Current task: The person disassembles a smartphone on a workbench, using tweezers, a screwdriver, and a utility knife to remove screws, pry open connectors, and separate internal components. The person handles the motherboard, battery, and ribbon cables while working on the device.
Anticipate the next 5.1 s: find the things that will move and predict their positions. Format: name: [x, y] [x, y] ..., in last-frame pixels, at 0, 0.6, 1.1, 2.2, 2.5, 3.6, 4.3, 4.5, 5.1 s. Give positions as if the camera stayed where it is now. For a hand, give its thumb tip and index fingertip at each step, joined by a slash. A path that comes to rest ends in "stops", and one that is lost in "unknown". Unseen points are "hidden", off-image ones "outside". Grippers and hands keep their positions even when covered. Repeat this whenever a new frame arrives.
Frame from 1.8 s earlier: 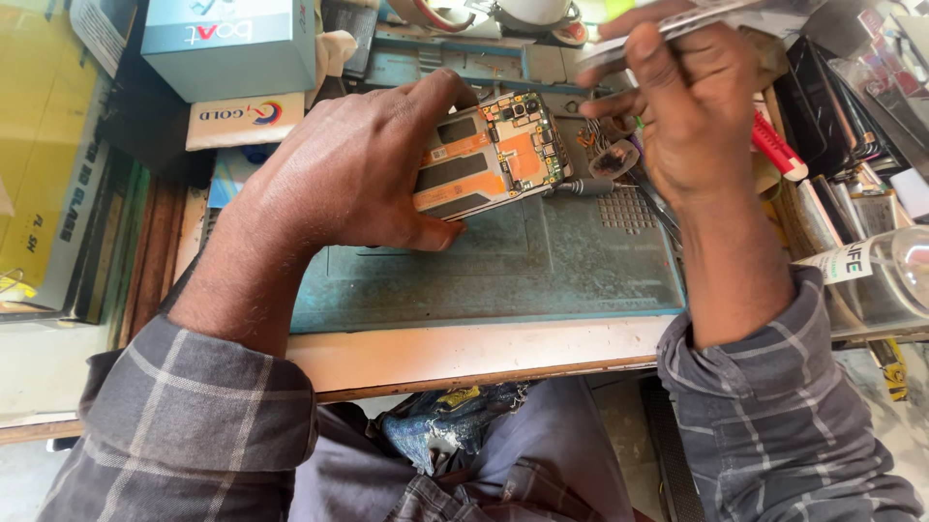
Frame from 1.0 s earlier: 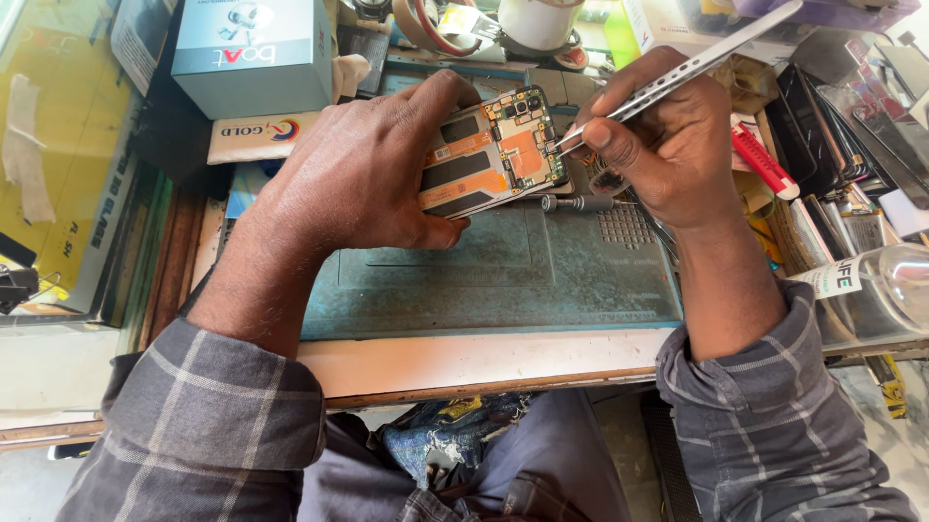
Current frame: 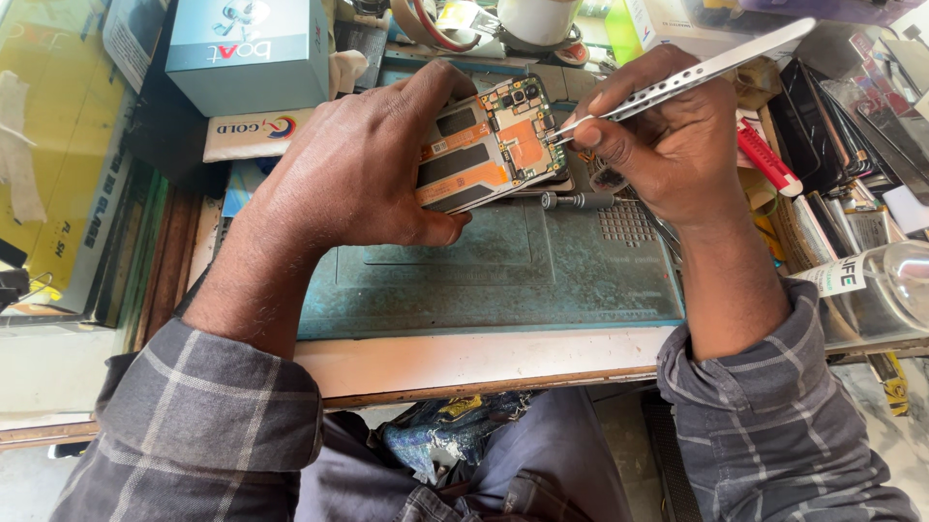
long perforated steel tweezers: [679, 81] [684, 70] [678, 71] [672, 65] [672, 64] [700, 58] [688, 102] [679, 109] [665, 122]
left hand: [453, 217]/[457, 91] [455, 209]/[457, 87] [455, 218]/[462, 93] [453, 234]/[466, 103] [453, 233]/[467, 107] [451, 226]/[462, 99] [450, 198]/[446, 67] stops
right hand: [586, 128]/[606, 116] [601, 104]/[620, 91] [591, 109]/[607, 97] [589, 99]/[604, 90] [589, 101]/[603, 92] [612, 93]/[625, 85] [595, 119]/[615, 107] [586, 127]/[605, 111] [570, 139]/[602, 128]

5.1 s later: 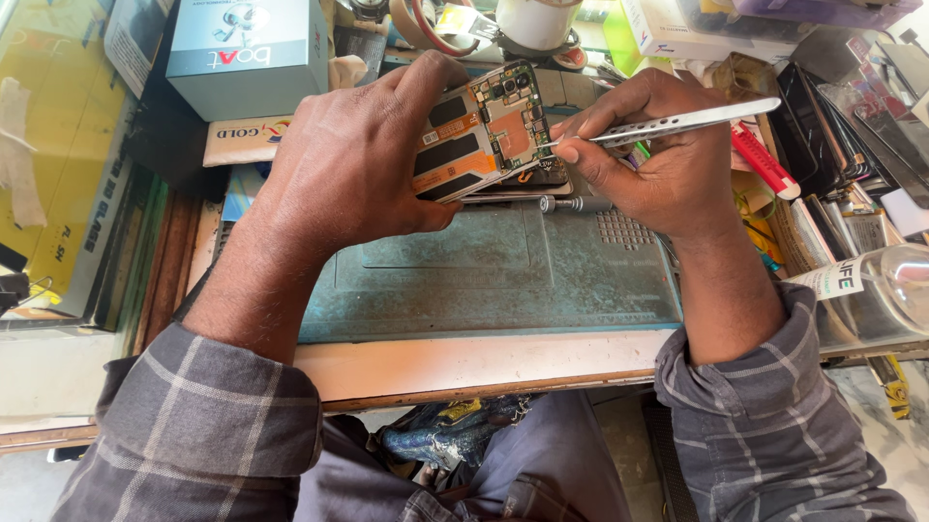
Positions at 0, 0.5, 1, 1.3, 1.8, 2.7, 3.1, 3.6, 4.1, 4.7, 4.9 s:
opened smartphone with exposed motherboard: [447, 146] [458, 172] [460, 184] [460, 184] [460, 186] [461, 183] [462, 188] [464, 185] [464, 191] [460, 201] [459, 203]
long perforated steel tweezers: [660, 126] [688, 101] [669, 103] [668, 107] [667, 107] [666, 84] [665, 71] [651, 128] [656, 93] [633, 78] [629, 78]
left hand: [451, 202]/[440, 77] [455, 231]/[460, 108] [449, 243]/[468, 112] [448, 241]/[465, 117] [449, 247]/[467, 120] [454, 233]/[474, 117] [449, 238]/[483, 122] [457, 243]/[472, 117] [456, 244]/[478, 118] [451, 247]/[479, 143] [451, 248]/[483, 147]
right hand: [567, 144]/[597, 132] [617, 98]/[630, 84] [599, 110]/[614, 96] [595, 113]/[611, 99] [592, 115]/[608, 102] [588, 96]/[601, 90] [592, 88]/[603, 74] [563, 135]/[591, 114] [573, 124]/[596, 111] [573, 105]/[587, 97] [576, 107]/[587, 100]

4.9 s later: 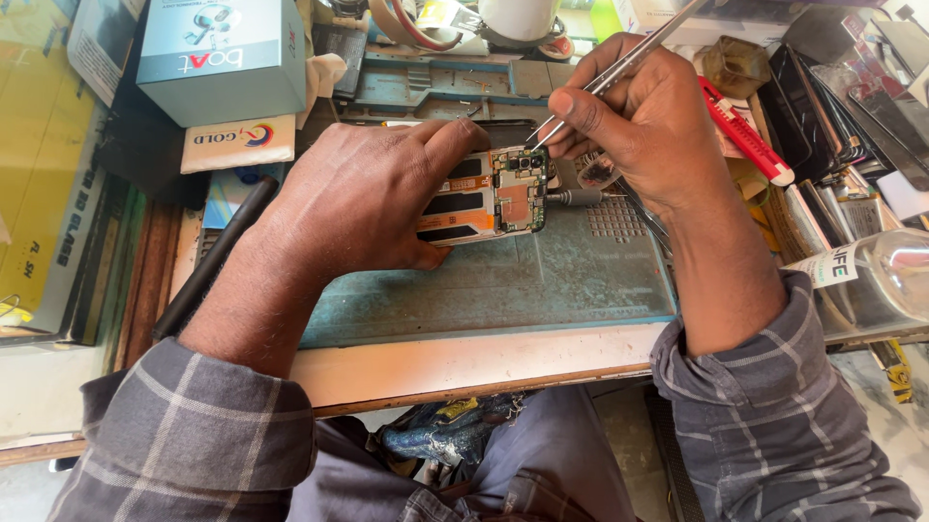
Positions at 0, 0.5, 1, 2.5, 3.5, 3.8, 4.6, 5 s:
opened smartphone with exposed motherboard: [447, 202] [447, 206] [450, 191] [457, 217] [457, 214] [455, 232] [447, 252] [435, 262]
long perforated steel tweezers: [617, 68] [607, 74] [653, 75] [701, 69] [579, 242] stops
thin flat metal pry tool: [599, 171] [599, 171] [599, 171] [599, 171] [618, 174] [621, 175] [599, 148] [553, 188]
left hand: [441, 247]/[470, 143] [436, 246]/[475, 148] [441, 249]/[459, 120] [454, 277]/[469, 149] [461, 283]/[478, 175] [460, 294]/[475, 177] [452, 316]/[470, 189] [454, 314]/[461, 192]
right hand: [563, 100]/[575, 92] [559, 105]/[567, 103] [572, 98]/[595, 92] [704, 42]/[662, 102] [592, 265]/[606, 230] [615, 191]/[660, 171] [591, 157]/[599, 117] [534, 196]/[529, 188]

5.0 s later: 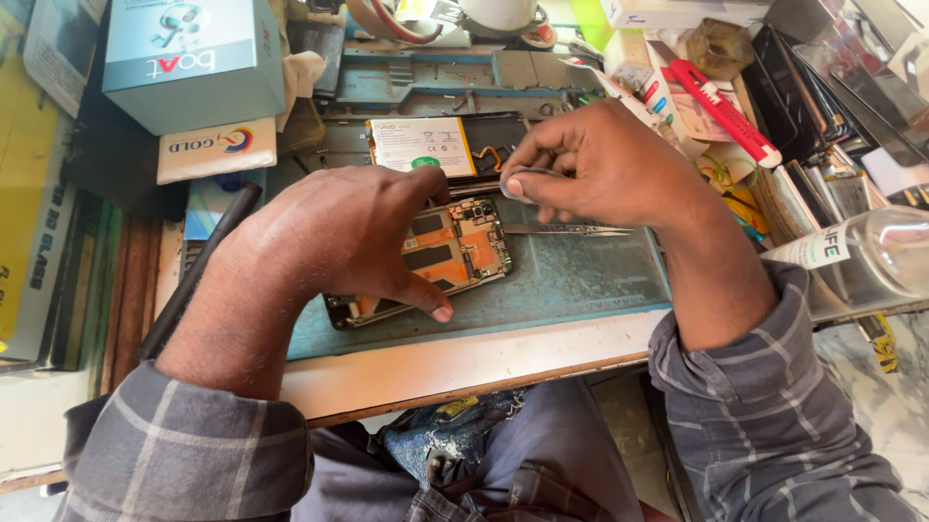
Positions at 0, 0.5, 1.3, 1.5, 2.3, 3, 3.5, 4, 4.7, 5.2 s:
opened smartphone with exposed motherboard: [418, 262] [415, 272] [417, 290] [417, 290] [419, 293] [418, 294] [419, 295] [420, 299] [413, 284] [412, 286]
thin flat metal pry tool: [534, 181] [519, 199] [511, 209] [509, 200] [506, 199] [505, 206] [504, 219] [510, 235] [538, 237] [539, 251]
left hand: [440, 314]/[441, 190] [453, 311]/[446, 200] [436, 262]/[441, 229] [441, 265]/[439, 230] [445, 256]/[434, 240] [445, 258]/[436, 238] [447, 257]/[437, 241] [441, 264]/[433, 239] [440, 260]/[420, 234] [435, 262]/[418, 236]
right hand: [515, 190]/[511, 182] [502, 199]/[498, 178] [489, 203]/[497, 200] [490, 203]/[497, 200] [487, 208]/[496, 196] [490, 217]/[500, 204] [485, 222]/[503, 211] [483, 214]/[492, 217] [522, 257]/[511, 247] [530, 270]/[521, 259]

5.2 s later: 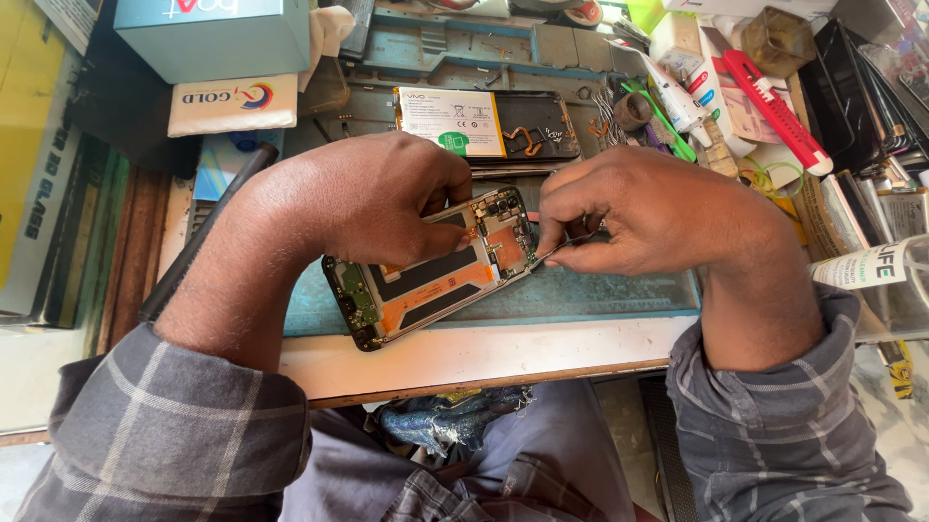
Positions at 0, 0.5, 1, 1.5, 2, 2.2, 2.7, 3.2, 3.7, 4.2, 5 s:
thin flat metal pry tool: [569, 244] [563, 236] [561, 228] [561, 190] [539, 192] [531, 195] [529, 201] [530, 197] [530, 184] stops
left hand: [457, 245]/[440, 216] [470, 247]/[457, 215] [492, 218]/[459, 224] [486, 229]/[458, 226] [470, 235]/[457, 224] [463, 233]/[457, 221] [458, 230]/[450, 221] [457, 235]/[455, 220] stops
right hand: [558, 264]/[549, 251] [549, 257]/[535, 243] [550, 248]/[539, 227] [547, 209]/[550, 186] [526, 209]/[526, 185] [522, 210]/[522, 188] [528, 217]/[531, 194] [519, 210]/[516, 192] [514, 199]/[498, 187] stops

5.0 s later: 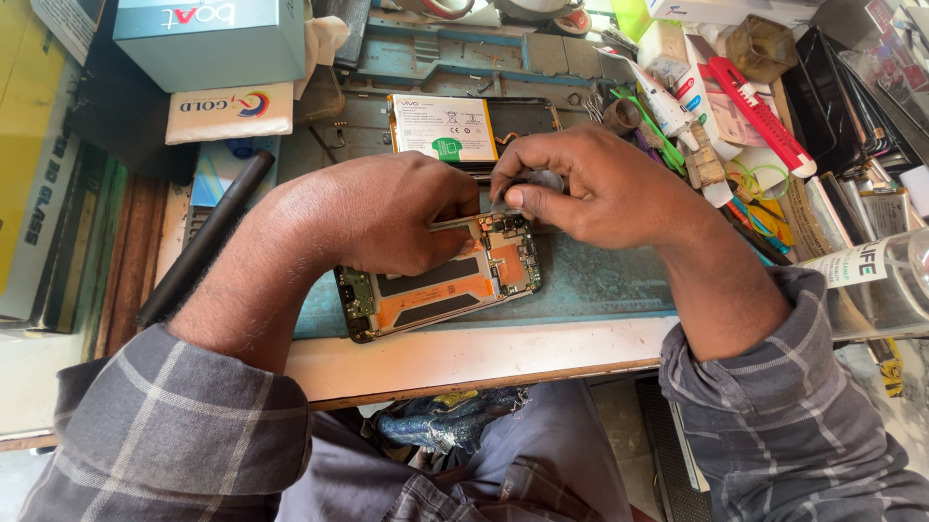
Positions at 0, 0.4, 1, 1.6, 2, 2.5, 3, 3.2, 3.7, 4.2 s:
thin flat metal pry tool: [528, 186] [529, 186] [530, 187] [559, 283] [561, 280] [595, 121] [580, 117] [577, 116] [582, 80] [539, 170]
tiny phone camera module: hidden hidden [505, 315] [508, 316] [509, 317] [546, 124] [537, 120] stops
right hand: [508, 200]/[494, 193] [512, 203]/[494, 199] [513, 205]/[490, 190] [535, 328]/[515, 306] [528, 323]/[510, 316] [554, 136]/[557, 117] [542, 126]/[546, 111] [536, 125]/[543, 113] [560, 99]/[555, 43] [525, 187]/[508, 172]

